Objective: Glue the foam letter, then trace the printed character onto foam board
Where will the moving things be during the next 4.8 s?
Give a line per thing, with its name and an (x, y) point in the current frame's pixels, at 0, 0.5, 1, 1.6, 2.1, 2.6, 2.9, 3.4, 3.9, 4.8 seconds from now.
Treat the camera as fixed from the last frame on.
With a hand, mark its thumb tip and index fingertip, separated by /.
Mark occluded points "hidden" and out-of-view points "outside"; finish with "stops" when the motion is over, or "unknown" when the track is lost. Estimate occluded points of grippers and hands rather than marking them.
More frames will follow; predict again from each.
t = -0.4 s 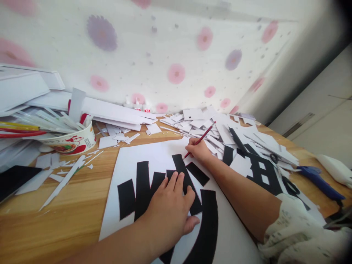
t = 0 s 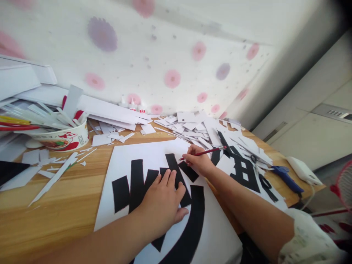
red pencil: (203, 153) (201, 155) (202, 155) (202, 155) (205, 153) (220, 165) (209, 173) (221, 171) (216, 160) (209, 140)
right hand: (182, 154)/(189, 155) (181, 154)/(186, 158) (182, 156)/(188, 159) (183, 158)/(189, 161) (186, 153)/(192, 158) (194, 157)/(198, 161) (198, 160)/(196, 161) (203, 163)/(201, 163) unknown

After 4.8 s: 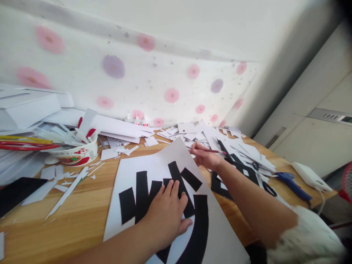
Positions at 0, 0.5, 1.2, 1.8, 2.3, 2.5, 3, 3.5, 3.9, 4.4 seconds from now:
red pencil: (208, 150) (224, 224) (244, 161) (204, 160) (202, 160) (201, 161) (202, 160) (202, 159) (203, 157) (205, 156)
right hand: (192, 151)/(193, 152) (214, 243)/(210, 224) (214, 159)/(207, 162) (187, 164)/(192, 168) (185, 165)/(191, 169) (185, 166)/(191, 170) (185, 166)/(191, 170) (187, 165)/(193, 168) (190, 163)/(194, 167) (192, 162)/(196, 165)

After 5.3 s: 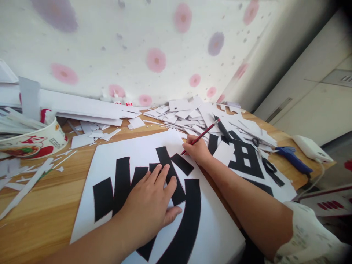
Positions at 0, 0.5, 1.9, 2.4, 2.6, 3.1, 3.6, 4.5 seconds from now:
red pencil: (200, 136) (201, 135) (198, 136) (197, 138) (197, 138) (207, 137) (196, 146) (200, 145)
right hand: (186, 147)/(189, 148) (187, 148)/(192, 149) (188, 153)/(196, 151) (189, 155)/(197, 153) (189, 155)/(197, 153) (183, 145)/(190, 148) (174, 152)/(182, 155) (177, 153)/(184, 156)

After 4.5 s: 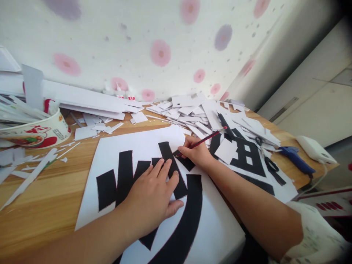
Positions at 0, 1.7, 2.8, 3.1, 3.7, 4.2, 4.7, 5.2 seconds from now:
red pencil: (202, 141) (202, 140) (257, 127) (281, 166) (230, 160) (230, 164) (232, 164) (234, 161)
left hand: (181, 201)/(176, 175) (179, 200)/(176, 175) (176, 195)/(175, 173) (177, 195)/(175, 173) (176, 197)/(180, 174) stops
right hand: (179, 148)/(186, 151) (186, 157)/(195, 157) (226, 121)/(229, 132) (237, 155)/(243, 158) (199, 159)/(209, 167) (197, 162)/(208, 170) (200, 160)/(210, 169) (204, 158)/(211, 165)

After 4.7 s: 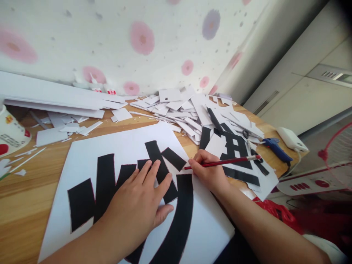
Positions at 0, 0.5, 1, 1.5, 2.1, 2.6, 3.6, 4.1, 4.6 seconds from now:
red pencil: (222, 162) (224, 158) (224, 156) (209, 156) (198, 159) (201, 160) (214, 192) (228, 207) (233, 216)
right hand: (190, 160)/(200, 168) (194, 157)/(201, 164) (195, 155)/(202, 161) (179, 153)/(179, 157) (173, 158)/(178, 161) (175, 160)/(181, 163) (183, 180)/(187, 187) (189, 191)/(195, 201) (192, 199)/(200, 210)

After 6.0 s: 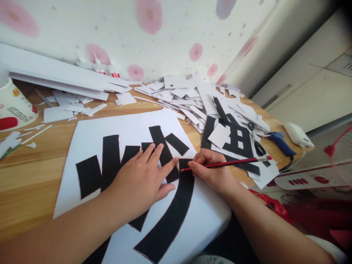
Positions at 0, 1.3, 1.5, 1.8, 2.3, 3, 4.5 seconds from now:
red pencil: (225, 164) (222, 160) (222, 159) (224, 157) (221, 158) (229, 158) (237, 180)
right hand: (189, 163)/(199, 170) (188, 155)/(195, 162) (187, 154)/(194, 160) (191, 151)/(201, 159) (188, 153)/(196, 160) (195, 152)/(204, 161) (204, 159)/(214, 169)

